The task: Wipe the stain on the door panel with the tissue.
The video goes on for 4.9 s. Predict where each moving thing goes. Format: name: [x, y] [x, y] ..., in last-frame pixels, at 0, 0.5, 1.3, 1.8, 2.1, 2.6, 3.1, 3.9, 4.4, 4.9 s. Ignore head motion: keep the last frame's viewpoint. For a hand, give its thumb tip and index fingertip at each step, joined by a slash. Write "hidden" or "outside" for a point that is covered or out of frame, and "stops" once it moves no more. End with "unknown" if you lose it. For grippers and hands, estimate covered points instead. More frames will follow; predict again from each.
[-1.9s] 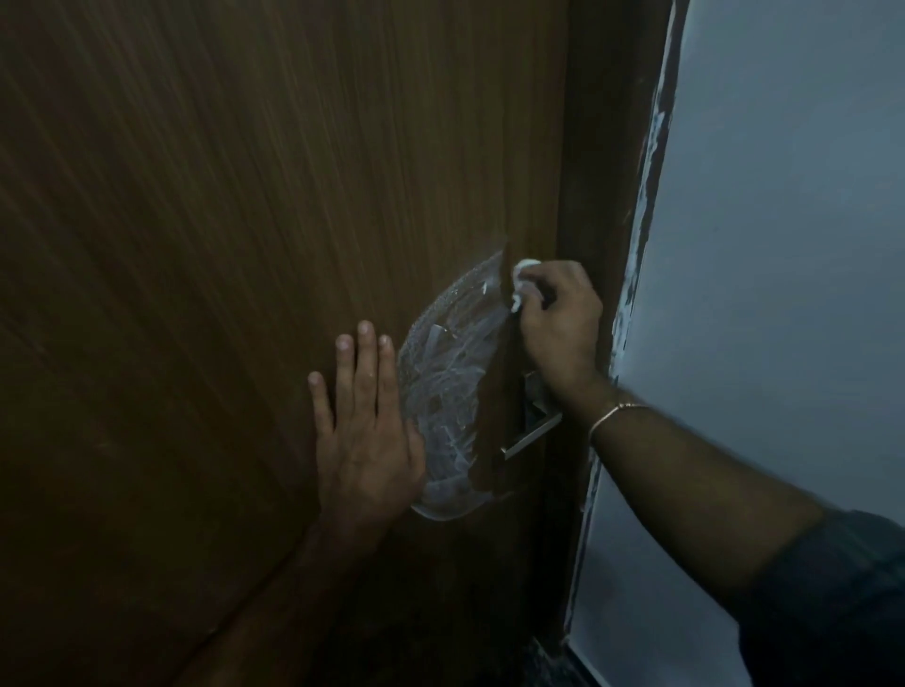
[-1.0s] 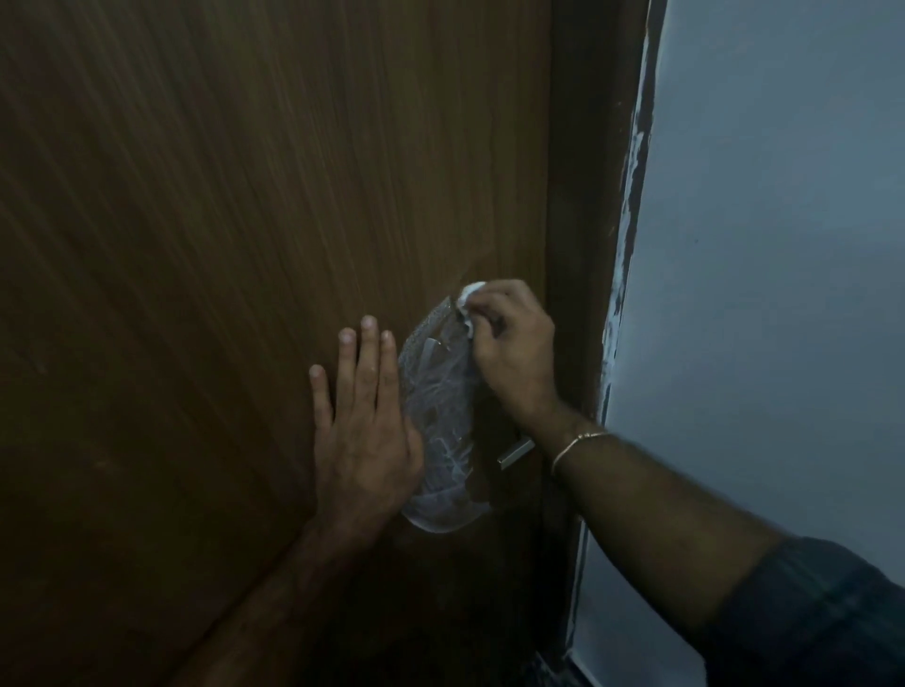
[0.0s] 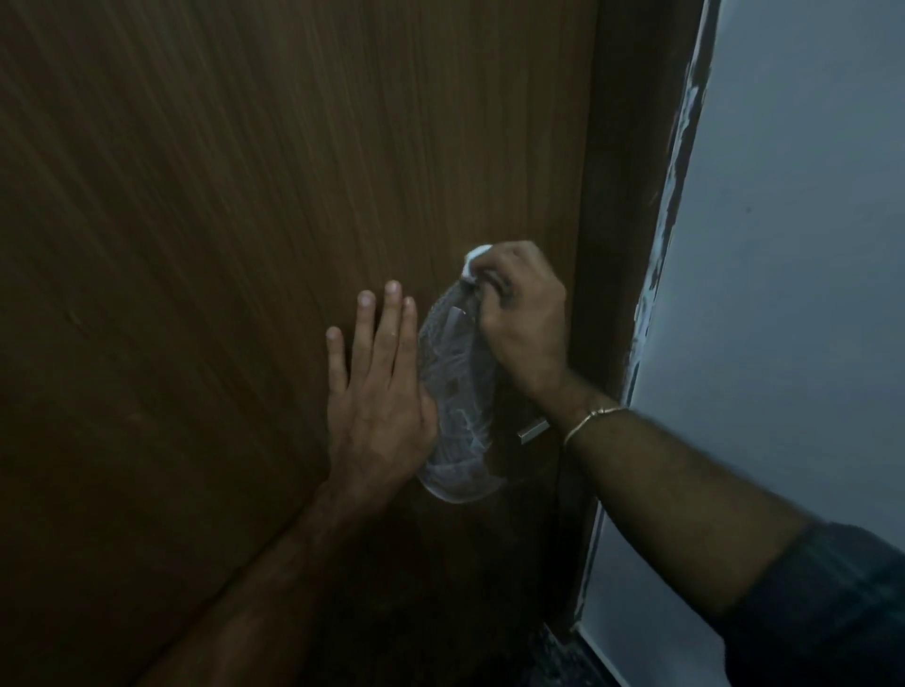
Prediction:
white tissue: [475, 261] [525, 263] [516, 284] [499, 264] [501, 288] [458, 278] [432, 296] [516, 377] [547, 381] [531, 392]
left hand: [421, 387]/[399, 300] [423, 387]/[401, 299] [421, 388]/[398, 302] [422, 387]/[399, 299] [421, 389]/[398, 302] [420, 386]/[397, 302] [420, 384]/[398, 301] [497, 374]/[481, 349] [557, 418]/[548, 366] [513, 392]/[529, 398]
right hand: [489, 280]/[478, 271] [529, 267]/[526, 262] [519, 290]/[515, 280] [504, 275]/[498, 265] [509, 295]/[502, 285] [477, 296]/[463, 284] [451, 315]/[435, 302] [540, 396]/[520, 363] [570, 372]/[541, 374] [516, 452]/[536, 408]

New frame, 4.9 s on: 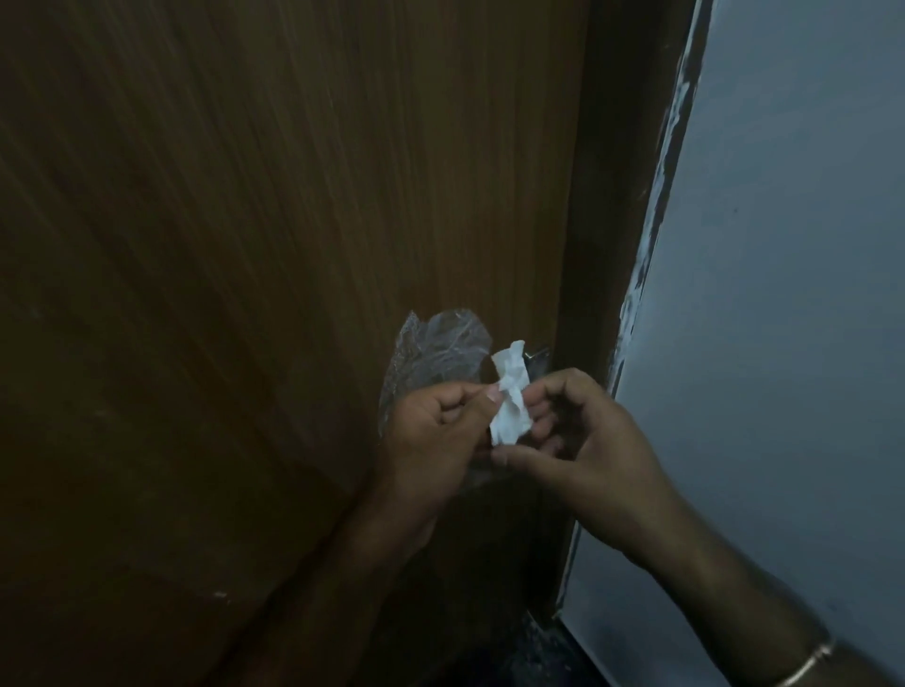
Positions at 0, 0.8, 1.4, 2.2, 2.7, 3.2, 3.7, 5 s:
white tissue: [511, 392] [530, 393] [539, 407] [529, 397] [524, 343] [461, 286] [434, 299] [484, 336]
left hand: [492, 391]/[508, 398] [477, 351]/[490, 347] [532, 421]/[532, 379] [509, 385]/[509, 378] [461, 354]/[463, 335] [423, 384]/[393, 311] [393, 394]/[379, 313] [378, 389]/[378, 316]
right hand: [493, 451]/[514, 408] [553, 413]/[548, 387] [554, 393]/[566, 381] [533, 386]/[530, 378] [535, 333]/[541, 323] [464, 297]/[464, 289] [443, 313]/[437, 300] [492, 341]/[488, 329]

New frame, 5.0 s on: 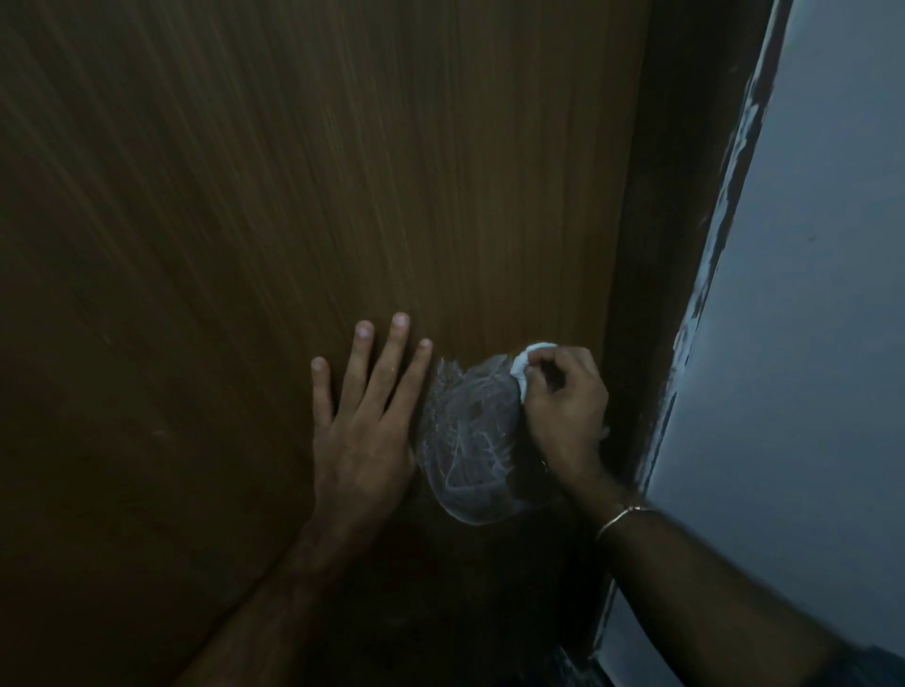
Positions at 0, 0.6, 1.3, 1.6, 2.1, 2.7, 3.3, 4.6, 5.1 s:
white tissue: [526, 364] [535, 376] [479, 349] [476, 347] [476, 315] [432, 395] [418, 424] [414, 441] [417, 448]
left hand: [418, 417]/[420, 343] [415, 423]/[419, 342] [422, 419]/[418, 340] [426, 417]/[416, 338] [413, 416]/[414, 339] [411, 409]/[413, 336] [403, 418]/[404, 344] [403, 443]/[400, 368] [402, 459]/[401, 390]
right hand: [534, 368]/[530, 357] [542, 375]/[542, 360] [489, 364]/[476, 349] [487, 359]/[477, 346] [488, 326]/[478, 312] [444, 414]/[433, 396] [427, 447]/[417, 427] [420, 450]/[415, 433] [425, 463]/[420, 444]

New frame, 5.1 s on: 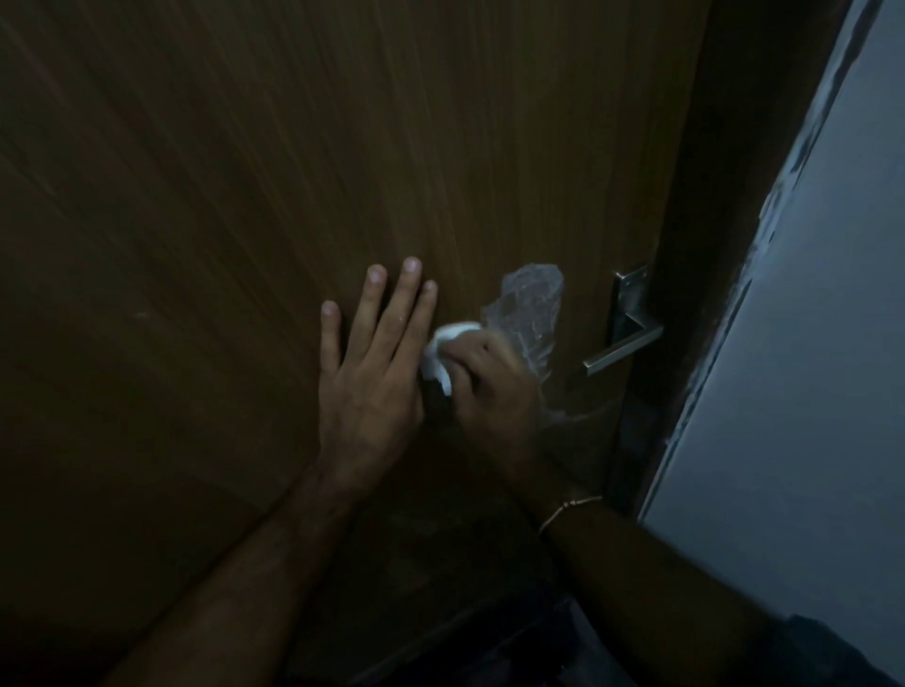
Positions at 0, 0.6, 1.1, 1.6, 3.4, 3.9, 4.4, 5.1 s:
white tissue: [444, 348] [457, 330] [460, 387] [470, 396] [533, 426] hidden hidden [503, 411]
left hand: [427, 355]/[423, 276] [426, 367]/[427, 292] [436, 364]/[427, 303] [453, 380]/[439, 330] [450, 408]/[450, 368] unknown
right hand: [453, 365]/[447, 344] [468, 342]/[458, 321] [474, 401]/[465, 381] [479, 413]/[471, 396] [546, 437]/[538, 427] unknown

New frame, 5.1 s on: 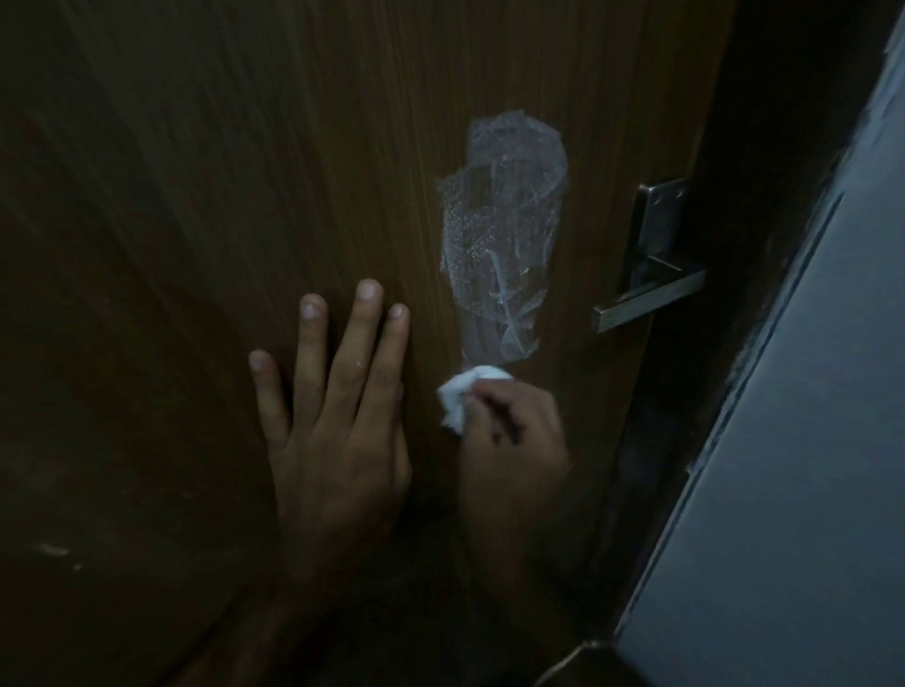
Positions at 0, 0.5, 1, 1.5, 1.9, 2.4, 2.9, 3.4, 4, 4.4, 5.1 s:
white tissue: [465, 392] [495, 363] [471, 368] [420, 346] [420, 325] [413, 186] [440, 301] [490, 330] [468, 297] [427, 204] [387, 97]
left hand: [384, 383]/[380, 297] [387, 371]/[373, 294] [394, 372]/[370, 258] [394, 346]/[361, 224] [397, 336]/[354, 196] [396, 328]/[354, 186] [391, 327]/[352, 178] [385, 329]/[350, 182] [360, 337]/[353, 190] [353, 324]/[351, 168] [336, 106]/outside
right hand: [477, 400]/[484, 378] [508, 374]/[516, 348] [493, 371]/[494, 341] [441, 358]/[432, 335] [439, 339]/[423, 306] [436, 226]/[423, 185] [464, 339]/[450, 298] [476, 371]/[490, 318] [449, 318]/[474, 280] [441, 213]/[430, 191] [396, 134]/[382, 107]

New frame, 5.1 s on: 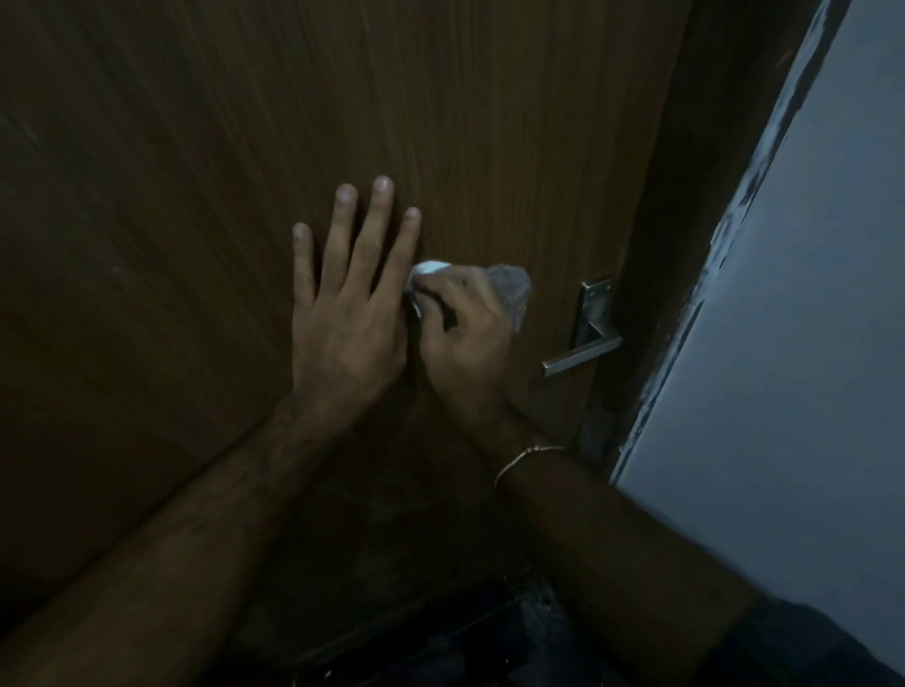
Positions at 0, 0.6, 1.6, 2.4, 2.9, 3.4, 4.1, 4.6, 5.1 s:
white tissue: [427, 278] [484, 259] [525, 299] [481, 284] [492, 284] [484, 334] [503, 332] [490, 307] [445, 292]
left hand: [402, 288]/[402, 204] [401, 302]/[404, 206] [394, 305]/[402, 207] [392, 301]/[405, 207] [389, 300]/[404, 208] [389, 299]/[403, 207] [386, 301]/[405, 207] [390, 306]/[404, 206] [385, 298]/[402, 211]
right hand: [431, 298]/[424, 282] [494, 274]/[491, 257] [532, 307]/[528, 295] [490, 296]/[488, 283] [499, 292]/[501, 278] [474, 357]/[484, 323] [454, 365]/[503, 323] [464, 327]/[490, 295] [450, 303]/[450, 288]

